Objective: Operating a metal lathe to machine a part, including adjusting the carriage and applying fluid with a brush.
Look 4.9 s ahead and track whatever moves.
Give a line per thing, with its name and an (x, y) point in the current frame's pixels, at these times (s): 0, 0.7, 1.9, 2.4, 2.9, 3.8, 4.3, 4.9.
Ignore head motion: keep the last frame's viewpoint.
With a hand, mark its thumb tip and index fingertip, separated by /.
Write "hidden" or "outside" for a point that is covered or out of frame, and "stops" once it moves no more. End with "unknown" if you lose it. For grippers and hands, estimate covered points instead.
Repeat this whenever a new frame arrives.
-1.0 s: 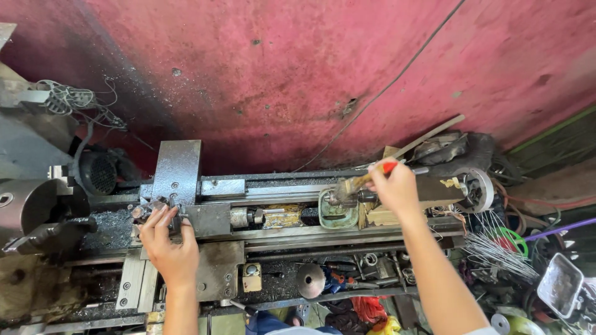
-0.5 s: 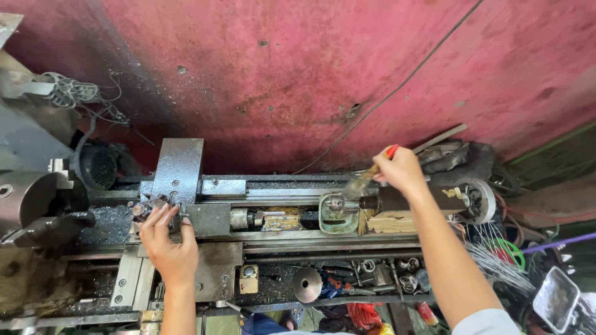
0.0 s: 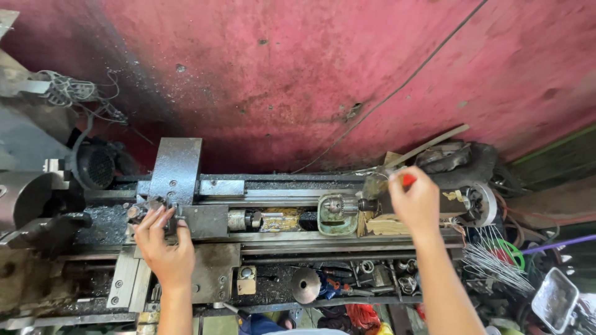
wooden brush with red handle tip: (389, 181) (380, 222) (381, 236) (381, 230) (342, 231) (330, 223) (335, 225) (368, 244)
right hand: (391, 179)/(390, 181) (385, 228)/(385, 227) (383, 248)/(386, 241) (387, 239)/(389, 235) (337, 239)/(338, 234) (322, 239)/(323, 230) (329, 238)/(332, 230) (364, 255)/(368, 247)

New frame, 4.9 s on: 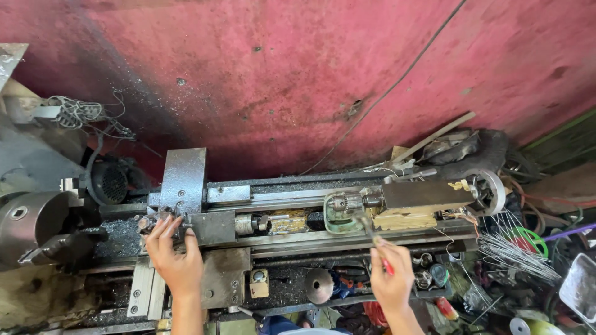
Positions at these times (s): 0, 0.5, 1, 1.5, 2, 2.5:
wooden brush with red handle tip: (375, 242) (394, 222) (392, 185) (382, 198) (365, 248) (372, 246)
right hand: (372, 253)/(375, 245) (389, 233)/(393, 229) (392, 186)/(391, 188) (386, 196)/(384, 197) (362, 257)/(362, 251) (383, 253)/(385, 250)

